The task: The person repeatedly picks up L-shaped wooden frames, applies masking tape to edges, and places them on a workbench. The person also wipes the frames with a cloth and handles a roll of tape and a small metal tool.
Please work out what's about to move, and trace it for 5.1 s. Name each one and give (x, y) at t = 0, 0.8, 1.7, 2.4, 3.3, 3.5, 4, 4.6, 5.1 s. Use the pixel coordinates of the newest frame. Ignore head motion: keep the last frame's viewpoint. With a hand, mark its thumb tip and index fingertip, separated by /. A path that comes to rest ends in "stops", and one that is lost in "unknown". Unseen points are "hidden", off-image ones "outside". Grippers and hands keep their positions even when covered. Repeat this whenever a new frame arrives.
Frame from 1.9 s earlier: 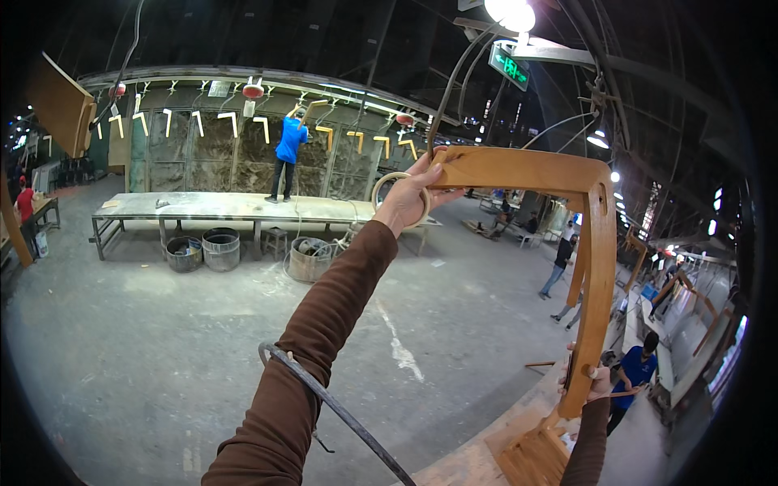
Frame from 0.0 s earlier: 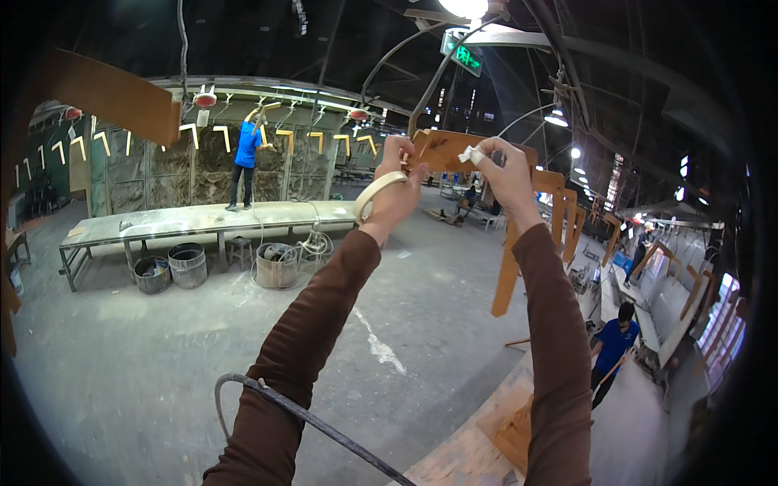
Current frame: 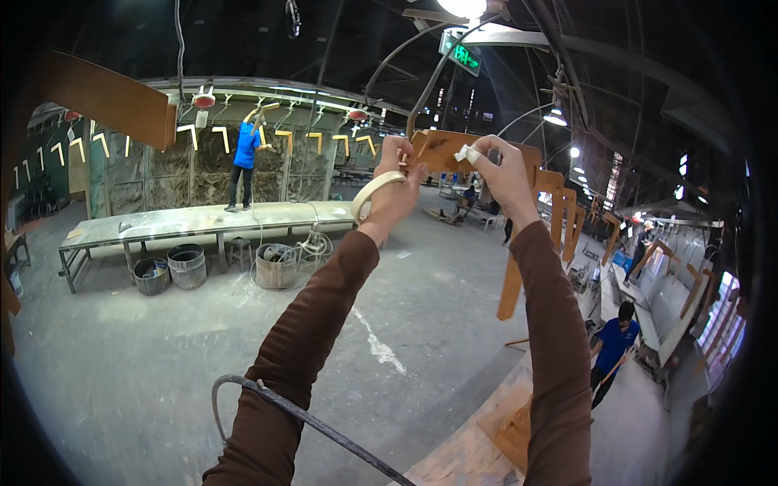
L-shaped wooden frame: (523, 164) (539, 160) (611, 151) (579, 385) (602, 475) (604, 468) (604, 430) (597, 400) (603, 354)
roll of masking tape: (379, 196) (377, 170) (361, 153) (429, 182) hidden hidden (501, 275) (544, 321) (563, 332)
left hand: (422, 163)/(408, 149) (422, 151)/(409, 128) (394, 111)/(395, 111) (434, 143)/(448, 139) unknown
right hand: (470, 153)/(473, 155) (544, 199)/(551, 188) (607, 186)/(622, 174) (570, 416)/(587, 405) outside outside (585, 460)/(602, 458) (589, 422)/(600, 422) (596, 386)/(606, 381)

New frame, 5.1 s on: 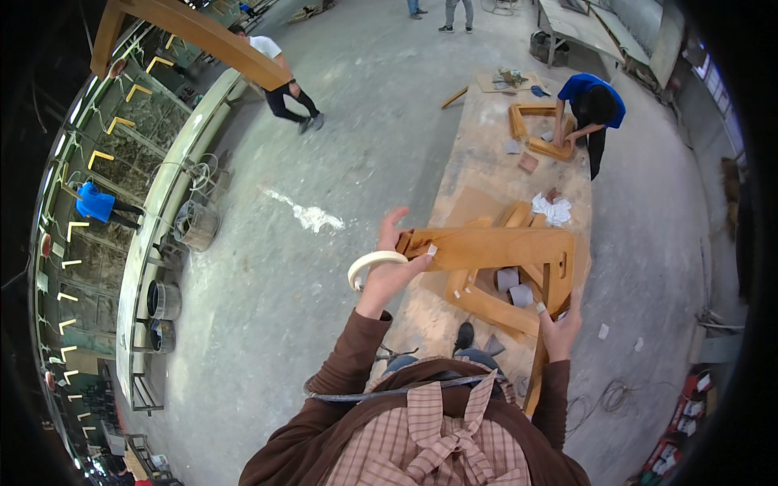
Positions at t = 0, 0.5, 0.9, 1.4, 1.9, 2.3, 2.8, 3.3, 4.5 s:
L-shaped wooden frame: (547, 250) (552, 277) (557, 295) (545, 234) (513, 242) (511, 250) (516, 242) hidden hidden
roll of masking tape: (376, 269) (386, 267) (381, 262) (331, 264) (324, 271) (319, 276) (313, 283) (218, 419) outside
grey sandpaper piece: (520, 295) (520, 295) (520, 295) (520, 295) (520, 295) (520, 295) (527, 282) hidden (301, 316)
left hand: (430, 260)/(405, 210) (439, 245)/(415, 214) (420, 245)/(405, 220) (356, 239)/(340, 223) (350, 237)/(331, 226) (353, 243)/(335, 234) (328, 257)/(309, 243) (215, 382)/(197, 370) outside
right hand: (544, 308)/(571, 286) (539, 335)/(550, 312) (554, 345)/(544, 331) (551, 273)/(557, 257) (524, 264)/(526, 254) (524, 264)/(525, 260) (510, 277)/(515, 269) (464, 272)/(468, 262) (275, 327)/(272, 324)

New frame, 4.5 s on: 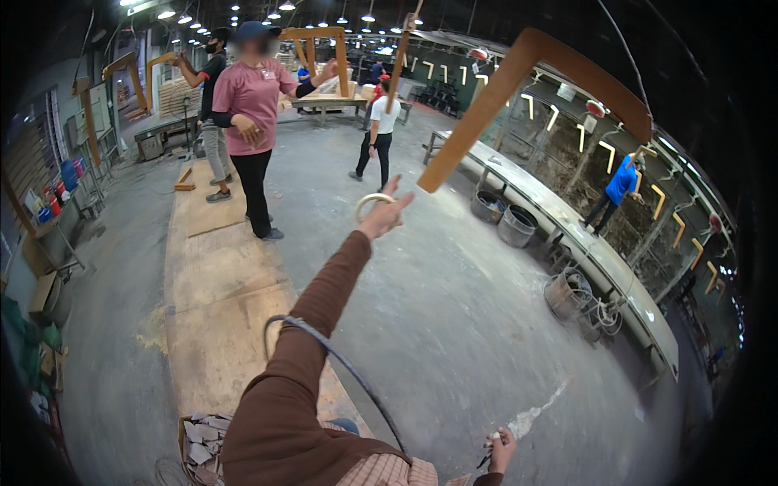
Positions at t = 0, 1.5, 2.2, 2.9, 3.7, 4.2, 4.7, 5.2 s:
L-shaped wooden frame: (513, 73) (624, 129) (645, 147) (648, 156) (652, 212) (662, 226) (638, 235) (665, 238)
roll of masking tape: (378, 209) (471, 320) (366, 299) (376, 299) (377, 255) hidden hidden hidden
grey sandpaper piece: (486, 458) (593, 298) (604, 322) (603, 334) (571, 346) (550, 352) (494, 368) (557, 362)
left hand: (412, 196)/(400, 178) (514, 320)/(526, 297) (330, 394)/(345, 411) (354, 377)/(367, 408) (377, 328)/(383, 321) (407, 306)/(411, 286) (425, 288)/(429, 277) (411, 264)/(416, 257)
right hand: (495, 434)/(498, 429) (576, 283)/(585, 262) (602, 301)/(605, 278) (605, 310)/(608, 289) (604, 331)/(615, 310) (560, 339)/(597, 331) (513, 349)/(550, 348) (563, 342)/(594, 338)

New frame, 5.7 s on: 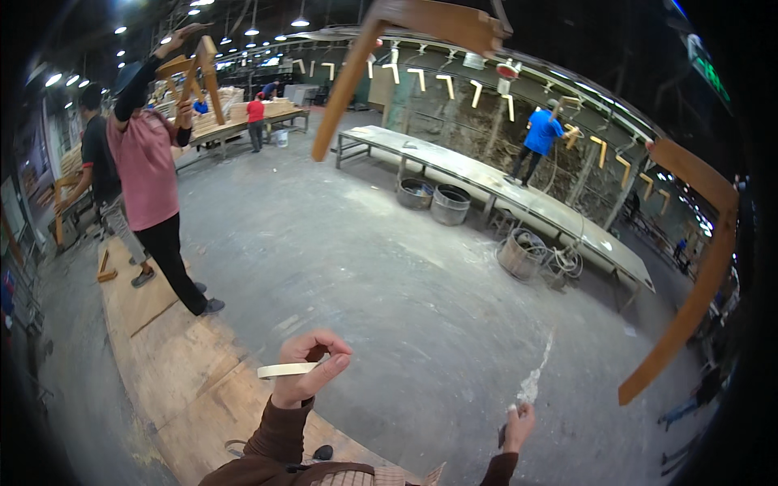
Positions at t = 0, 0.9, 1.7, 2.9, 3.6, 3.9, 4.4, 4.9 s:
L-shaped wooden frame: (365, 46) (387, 41) (449, 54) (491, 87) (566, 103) (577, 112) (600, 122) (621, 140)
roll of masking tape: (288, 369) (182, 369) (235, 333) (374, 313) (375, 343) (370, 344) (334, 344) (293, 333)
grey sandpaper piece: (502, 435) (406, 220) (457, 257) (501, 253) (555, 259) (557, 264) (573, 271) (543, 266)
left hand: (337, 355)/(337, 349) (214, 342)/(211, 341) (277, 320)/(277, 316) (432, 299)/(427, 263) (425, 329)/(423, 298) (422, 330)/(420, 302) (391, 328)/(394, 316) (324, 299)/(331, 292)
right hand: (510, 406)/(518, 402) (390, 189)/(397, 180) (434, 225)/(440, 209) (485, 186)/(501, 175) (549, 215)/(543, 200) (554, 218)/(548, 204) (569, 227)/(564, 214) (560, 229)/(580, 234)

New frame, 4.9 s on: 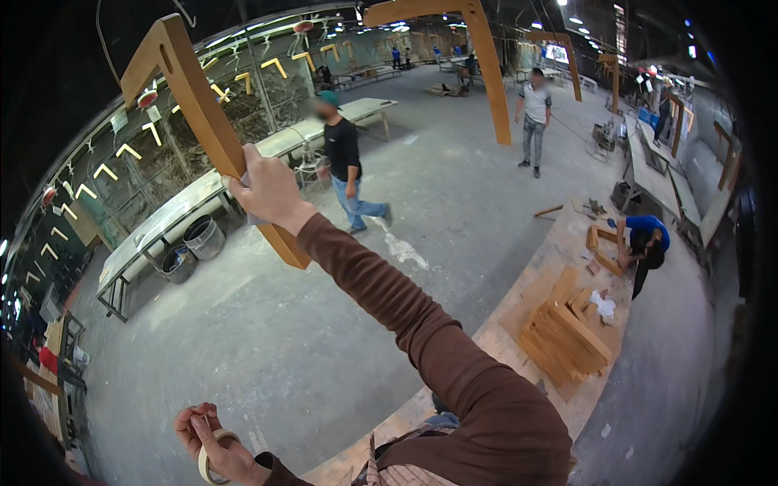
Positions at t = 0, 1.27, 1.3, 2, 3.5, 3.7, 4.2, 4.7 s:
L-shaped wooden frame: (188, 85) (276, 51) stops
metal air blow gun with hose: hidden hidden hidden hidden (273, 484) (241, 447) (323, 342) (308, 413)
roll of masking tape: (219, 456) (210, 459) (212, 462) (230, 441) (298, 478) (302, 468) (350, 445) (278, 433)
grey sandpaper piece: (252, 213) (364, 397) (368, 399) hidden (462, 351) hidden hidden hidden
left hand: (194, 417)/(190, 408) (189, 431)/(182, 424) (189, 434)/(182, 426) (230, 403)/(227, 399) (274, 462)/(273, 460) (287, 445)/(279, 438) (376, 419)/(377, 405) (283, 403)/(285, 396)
right hand: (231, 180)/(249, 162) (335, 378)/(339, 372) (337, 381)/(342, 375) outside (438, 350)/(433, 351) (387, 350)/(384, 353) (323, 341)/(316, 341) (339, 414)/(336, 414)

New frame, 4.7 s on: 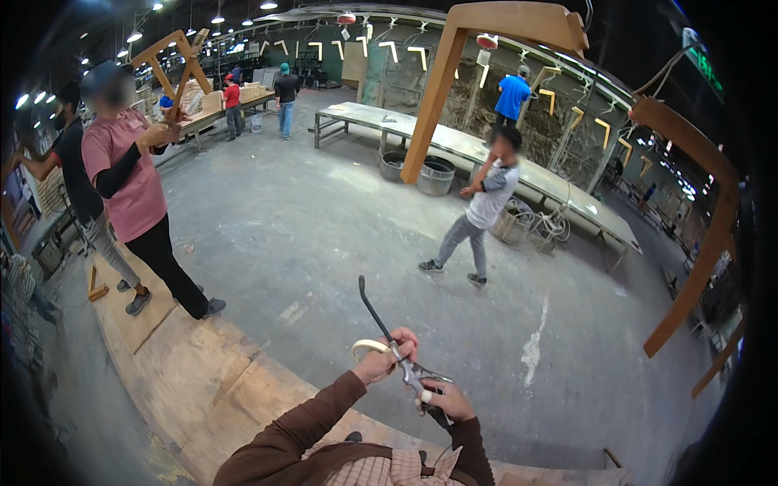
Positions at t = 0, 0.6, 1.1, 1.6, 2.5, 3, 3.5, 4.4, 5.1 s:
L-shaped wooden frame: (451, 49) (451, 49) (391, 38) (478, 61) (435, 40) (494, 63) (506, 64) (518, 109) (560, 104)
metal air blow gun with hose: (407, 368) (414, 357) (453, 369) (485, 344) (509, 248) (480, 337) (470, 344) (495, 329) (513, 343)
roll of masking tape: (373, 351) (377, 353) (321, 153) (425, 193) (379, 194) (399, 221) (401, 237) (428, 279) (467, 273)
left hand: (411, 344)/(416, 342) (423, 339)/(420, 338) (360, 147)/(327, 118) (468, 178)/(443, 159) (419, 173)/(391, 151) (448, 215)/(446, 198) (427, 217)/(456, 208) (463, 253)/(443, 236) (500, 252)/(482, 230)
right hand: (421, 395)/(412, 391) (412, 376)/(429, 351) (439, 386)/(454, 379) (464, 360)/(476, 357) (493, 266)/(489, 270) (465, 344)/(460, 351) (458, 357)/(453, 358) (474, 341)/(469, 341) (499, 347)/(493, 350)

